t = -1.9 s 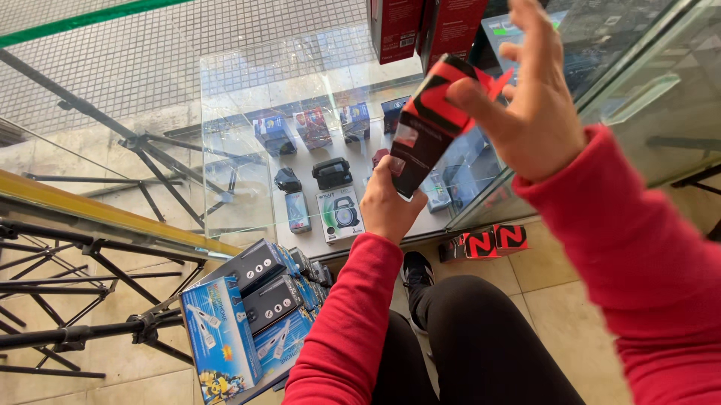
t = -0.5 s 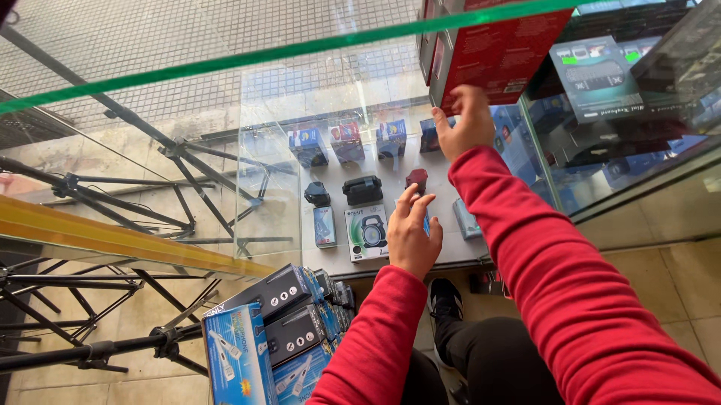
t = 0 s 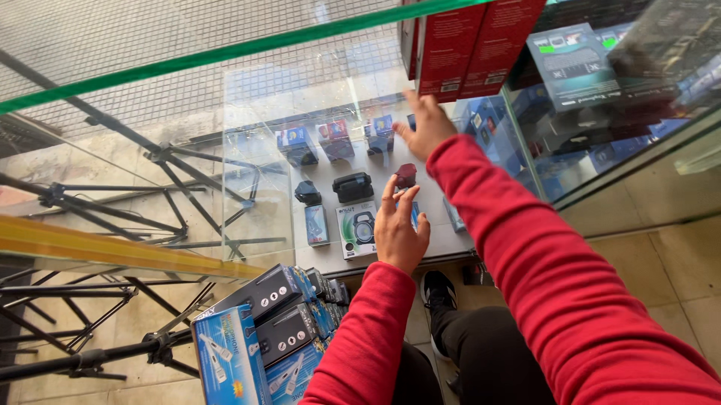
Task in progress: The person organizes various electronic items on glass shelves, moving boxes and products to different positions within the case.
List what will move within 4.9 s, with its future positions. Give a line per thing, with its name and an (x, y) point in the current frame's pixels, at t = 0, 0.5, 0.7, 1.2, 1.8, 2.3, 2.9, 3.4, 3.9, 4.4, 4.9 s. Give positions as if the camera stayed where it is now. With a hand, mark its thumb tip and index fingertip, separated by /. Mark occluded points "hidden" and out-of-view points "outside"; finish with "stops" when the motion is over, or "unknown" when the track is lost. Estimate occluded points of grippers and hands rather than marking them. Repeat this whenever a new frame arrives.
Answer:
red and black Noga microphone box: (542, 264) (542, 264) (542, 264) (558, 288) (665, 374) (466, 197) (532, 51) (561, 89) stops
red and black Noga microphone box: (493, 271) (493, 271) (493, 271) (493, 271) (493, 271) (493, 271) (493, 271) (493, 271) (493, 273) (543, 290) (510, 192)
left hand: (421, 216)/(418, 189) (422, 217)/(424, 194) (425, 217)/(427, 196) (423, 220)/(428, 202) (516, 352)/(531, 288) (440, 220)/(410, 195) (414, 213)/(404, 180) (417, 216)/(409, 185) (416, 213)/(421, 193) (421, 215)/(423, 198) (430, 227)/(403, 185)
right hand: (397, 126)/(411, 88) (558, 296)/(557, 275) (552, 302)/(544, 266) (572, 308)/(570, 280) (612, 373)/(647, 291) (410, 233)/(483, 174) (467, 96)/(537, 74) (481, 192)/(531, 158) (519, 292)/(505, 249) (559, 315)/(553, 273) (518, 233)/(559, 153)

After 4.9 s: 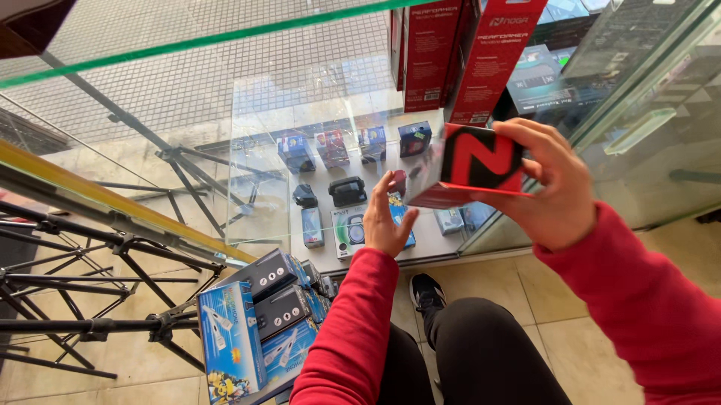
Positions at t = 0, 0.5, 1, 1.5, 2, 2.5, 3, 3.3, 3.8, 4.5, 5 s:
red and black Noga microphone box: (467, 165) (434, 108) (432, 72) stops
blue microphone box: (232, 343) (232, 343) (232, 343) (232, 343) (232, 343) (242, 310) (330, 220) (335, 178) (292, 135) (254, 103) (247, 91)
left hand: (411, 207)/(389, 174) (427, 154)/(405, 117) (422, 125)/(401, 92) (410, 175)/(382, 138) (285, 312)/(232, 292) (256, 349)/(180, 324) (321, 251)/(318, 207) (331, 221)/(327, 172) (274, 150)/(279, 126) (262, 129)/(234, 110) (293, 91)/(247, 109)
right hand: (473, 194)/(498, 131) (431, 171)/(477, 121) (408, 239)/(418, 211) (406, 240)/(410, 218) (389, 285)/(384, 269) (380, 285)/(372, 272) (352, 225)/(362, 179) (345, 189)/(358, 157) (351, 206)/(342, 189) (345, 209)/(341, 204) (347, 206)/(342, 205)

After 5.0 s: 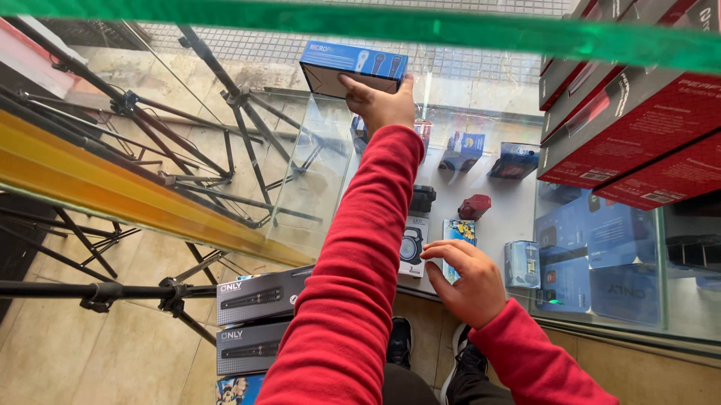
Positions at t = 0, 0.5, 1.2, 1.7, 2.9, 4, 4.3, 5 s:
blue microphone box: (354, 70) (367, 27) (375, 34) stops
blue microphone box: (457, 239) (457, 239) (457, 239) (459, 247) (452, 169) (465, 49) (467, 47) (472, 36)
left hand: (408, 75)/(340, 80) (407, 48)/(347, 31) (389, 120)/(384, 104) (479, 224)/(479, 196) (431, 189)/(449, 153) (458, 81)/(449, 32) (484, 88)/(504, 38) (504, 65)/(454, 30)
right hand: (429, 261)/(424, 258) (432, 265)/(427, 258) (442, 285)/(450, 268) (447, 284)/(475, 257) (501, 335)/(523, 286) (468, 327)/(465, 295) stops

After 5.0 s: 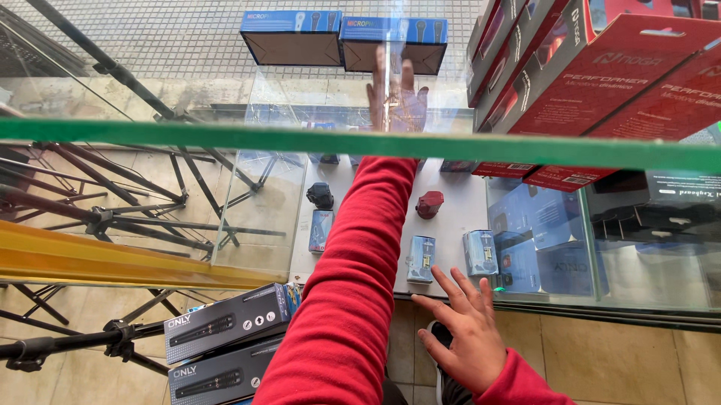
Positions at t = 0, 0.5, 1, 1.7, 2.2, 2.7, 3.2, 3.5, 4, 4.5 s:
dark grey ONLY microphone box: (221, 377) (221, 377) (221, 377) (244, 381) (241, 387) (280, 349) (307, 184) (303, 202) (340, 209) (331, 230)
left hand: (426, 71)/(375, 41) (429, 86)/(396, 59) (408, 168)/(383, 150) outside/(234, 366) outside/(247, 367) (275, 381)/(279, 347) (321, 204)/(291, 177) (303, 243)/(266, 211) (350, 259)/(308, 199) (351, 229)/(291, 204)

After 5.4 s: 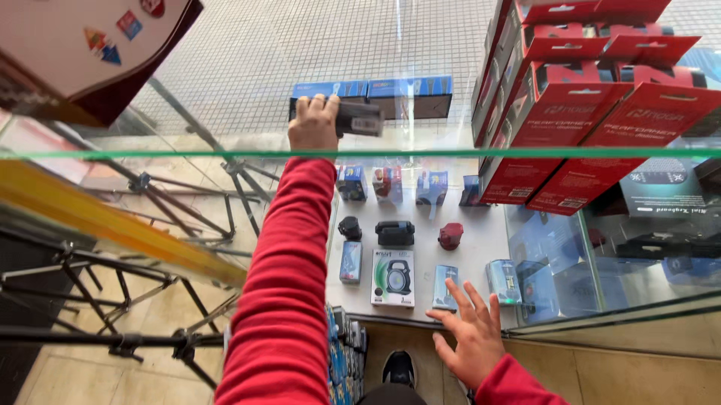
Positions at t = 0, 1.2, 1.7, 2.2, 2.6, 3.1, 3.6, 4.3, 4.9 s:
dark grey ONLY microphone box: (344, 117) (324, 80) (319, 86) stops
dark grey ONLY microphone box: (224, 367) (224, 367) (245, 356) (261, 347) (288, 354) (365, 304) (402, 260) (415, 93) (414, 77)
left hand: (333, 122)/(337, 102) (338, 121)/(369, 85) (363, 197)/(373, 180) (270, 362)/(266, 320) (300, 374)/(284, 323) (397, 295)/(373, 266) (396, 248)/(384, 242) (413, 82)/(392, 118) (431, 102)/(407, 83)
right hand: (435, 338)/(429, 317) (431, 331)/(424, 311) (428, 339)/(421, 319) (434, 339)/(430, 319) (421, 343)/(415, 309) (362, 392)/(387, 301) (453, 295)/(451, 261) (438, 315)/(427, 305) (434, 321)/(424, 311)

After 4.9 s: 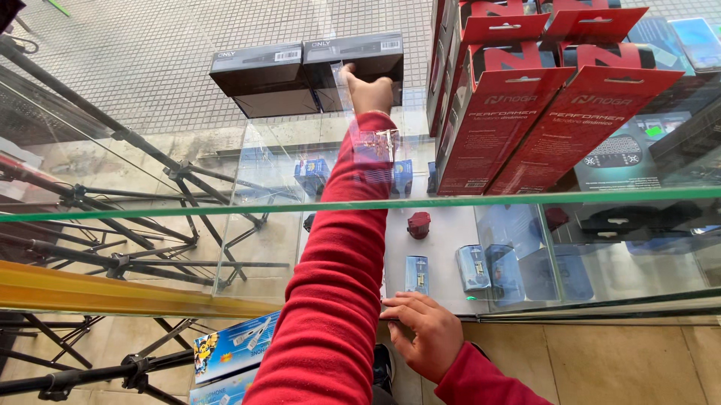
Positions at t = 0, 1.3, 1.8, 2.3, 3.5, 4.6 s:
dark grey ONLY microphone box: (354, 62) hidden hidden (316, 114) (316, 114) hidden
blue microphone box: hidden outside outside (220, 248) (221, 164) hidden
left hand: (378, 87)/(352, 67) outside outside (228, 251)/(224, 273) (271, 197)/(235, 188) outside
right hand: (391, 324)/(380, 315) outside outside/(290, 380) (383, 329)/(379, 299) (379, 335)/(377, 303) outside

